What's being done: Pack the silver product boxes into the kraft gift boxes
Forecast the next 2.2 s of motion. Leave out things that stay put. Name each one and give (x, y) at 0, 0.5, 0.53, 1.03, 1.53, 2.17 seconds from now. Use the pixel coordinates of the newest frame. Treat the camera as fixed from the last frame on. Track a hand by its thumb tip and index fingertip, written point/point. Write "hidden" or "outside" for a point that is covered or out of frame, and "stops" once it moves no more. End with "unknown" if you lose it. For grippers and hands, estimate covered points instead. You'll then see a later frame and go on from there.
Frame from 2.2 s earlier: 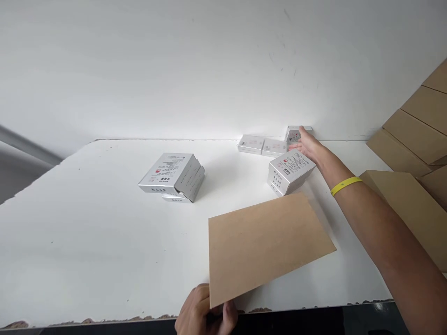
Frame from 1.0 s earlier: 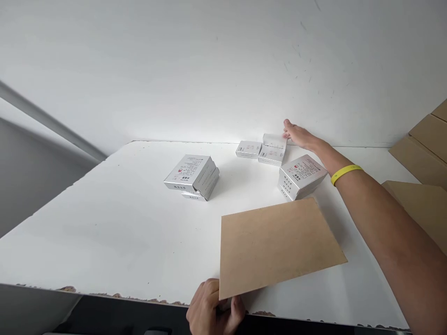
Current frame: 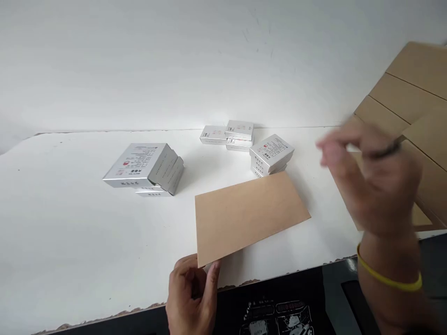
kraft gift box: (248, 218) (260, 247) (262, 250) (249, 278) (244, 269) (295, 263)
left hand: (215, 257)/(209, 266) (238, 288)/(225, 307) (240, 292)/(229, 309) outside (221, 182)/(230, 178) (264, 290)/(235, 295)
right hand: (319, 154)/(314, 166) (297, 253)/(311, 239) (297, 252)/(311, 236) (311, 265)/(300, 256) outside (326, 298)/(343, 262)

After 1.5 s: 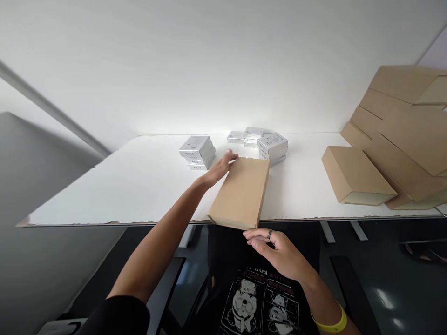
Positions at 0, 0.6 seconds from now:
kraft gift box: (242, 191) (273, 197)
left hand: (234, 149)/(241, 157) (255, 221)/(237, 220)
right hand: (251, 240)/(244, 238) (294, 224)/(315, 214)

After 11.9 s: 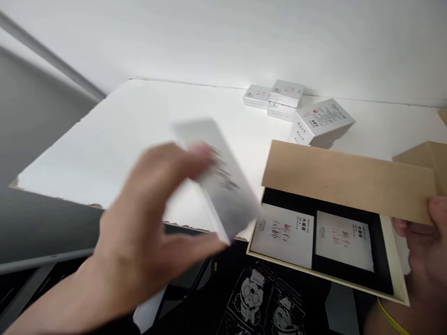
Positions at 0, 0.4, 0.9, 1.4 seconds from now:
silver product box: hidden (363, 242) (357, 252) (356, 254)

